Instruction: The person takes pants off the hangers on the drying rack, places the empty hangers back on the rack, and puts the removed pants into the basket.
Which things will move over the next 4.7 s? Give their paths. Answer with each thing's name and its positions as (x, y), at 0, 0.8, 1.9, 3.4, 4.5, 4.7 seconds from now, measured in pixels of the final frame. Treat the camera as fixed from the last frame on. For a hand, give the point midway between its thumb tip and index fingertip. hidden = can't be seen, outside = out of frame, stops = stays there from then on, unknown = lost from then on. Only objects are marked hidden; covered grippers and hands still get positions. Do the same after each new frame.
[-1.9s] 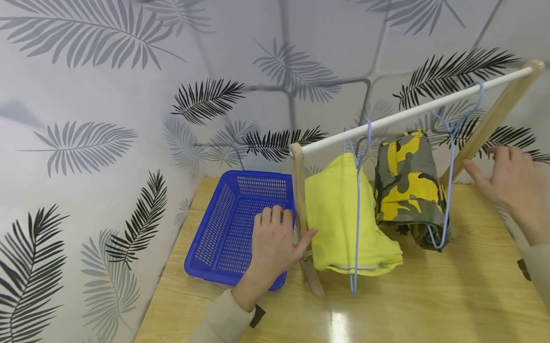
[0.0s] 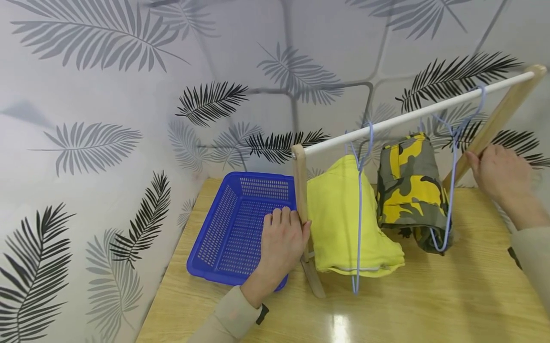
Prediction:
wooden drying rack with white rail: (415, 113) (416, 114) (420, 114) (422, 106) (425, 101) (426, 100)
yellow pants: (349, 220) (349, 218) (348, 214) (345, 202) (345, 199) (345, 197)
light blue wire hanger: (360, 172) (360, 170) (360, 166) (357, 152) (356, 146) (357, 144)
left hand: (300, 217) (299, 214) (297, 205) (297, 187) (297, 180) (298, 178)
right hand: (463, 160) (470, 164) (484, 171) (493, 175) (496, 177) (497, 178)

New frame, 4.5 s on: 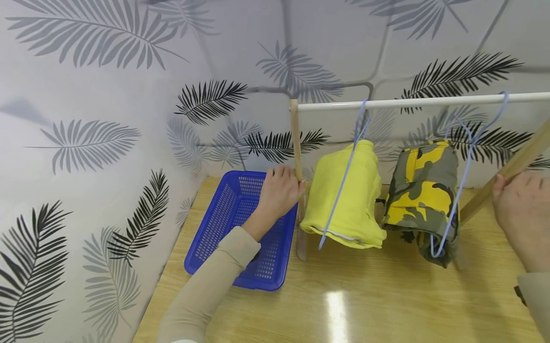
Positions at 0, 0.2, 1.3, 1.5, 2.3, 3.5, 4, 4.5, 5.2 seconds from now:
yellow pants: (344, 199) (344, 198) (342, 191) (342, 192) (336, 191) stops
left hand: (296, 180) (296, 178) (296, 172) stops
right hand: (496, 179) (497, 179) (494, 178) (495, 178) (499, 178) (413, 192) (373, 193) (351, 189) (334, 181)

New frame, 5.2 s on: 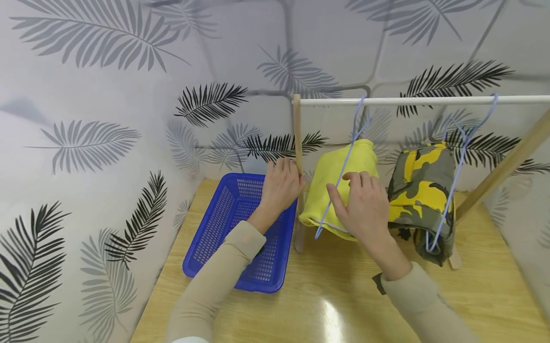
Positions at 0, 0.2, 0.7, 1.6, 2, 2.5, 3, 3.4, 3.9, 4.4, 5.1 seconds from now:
yellow pants: (333, 187) (333, 187) (334, 186) (335, 191) (334, 191) (335, 189) (336, 187) (336, 187) (338, 189) (342, 192) (346, 194)
light blue wire hanger: (353, 143) (353, 143) (354, 142) (357, 143) (357, 144) (357, 143) (356, 142) (356, 141) (357, 142) (360, 141) (365, 139)
right hand: (333, 183) (331, 182) (336, 184) (351, 190) (359, 191) (365, 191) (368, 194) (367, 193) (372, 193) (378, 189) (386, 186)

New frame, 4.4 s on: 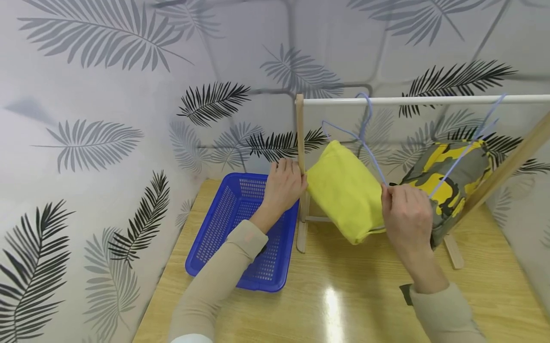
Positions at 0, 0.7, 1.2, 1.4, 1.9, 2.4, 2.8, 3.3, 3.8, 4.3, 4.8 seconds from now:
yellow pants: (346, 191) (351, 192) (355, 190) (357, 192) (359, 198) (353, 207) (352, 210) (351, 214) (353, 217) (351, 217) (348, 217)
light blue wire hanger: (363, 141) (368, 139) (375, 135) (377, 135) (382, 140) (374, 150) (372, 157) (372, 165) stops
left hand: (298, 173) (298, 173) (298, 172) (298, 173) (298, 172) (298, 172) (298, 171) (300, 178) (300, 195) (303, 204) (304, 215)
right hand: (381, 188) (389, 185) (397, 184) (400, 186) (407, 193) (399, 203) (394, 209) (392, 217) (393, 221) (392, 222) (390, 224)

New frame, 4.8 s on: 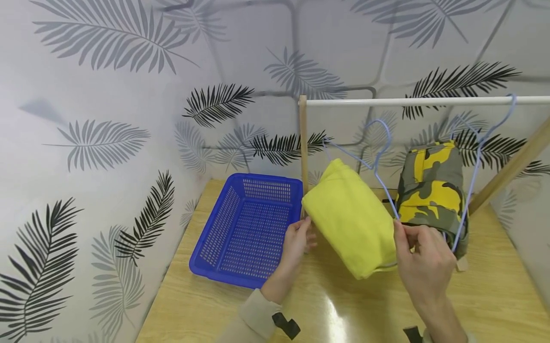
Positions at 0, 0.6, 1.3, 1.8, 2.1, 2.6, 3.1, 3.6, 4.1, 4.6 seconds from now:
light blue wire hanger: (374, 169) (371, 170) (365, 173) (368, 175) (370, 176) (375, 180) (372, 179) (380, 181) (383, 178) (385, 179)
left hand: (306, 215) (320, 215) (323, 208) (329, 207) (330, 206) (330, 203) (331, 202) (337, 199) (336, 196) (334, 193)
right hand: (393, 224) (389, 225) (382, 226) (384, 228) (385, 229) (387, 234) (386, 234) (389, 236) (392, 236) (394, 236)

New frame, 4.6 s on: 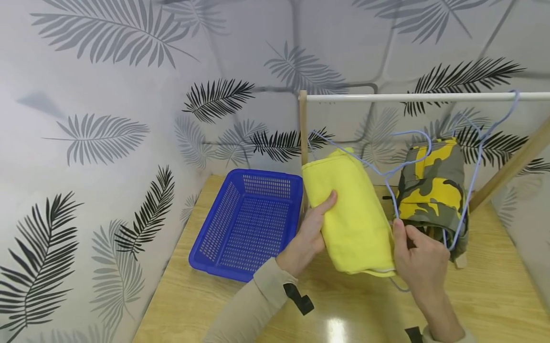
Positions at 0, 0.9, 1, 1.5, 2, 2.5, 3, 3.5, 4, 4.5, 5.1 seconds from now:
yellow pants: (351, 212) (351, 213) (351, 213) (352, 214) (354, 217) (354, 220) (353, 222) (354, 225) (354, 229) (351, 230) (347, 226)
light blue wire hanger: (385, 176) (394, 177) (394, 177) (399, 177) (400, 175) (400, 175) (398, 178) (399, 180) (396, 185) (398, 186) (399, 181)
left hand: (334, 190) (333, 190) (333, 190) (334, 191) (334, 194) (335, 197) (333, 197) (335, 198) (333, 204) (323, 206) (316, 202)

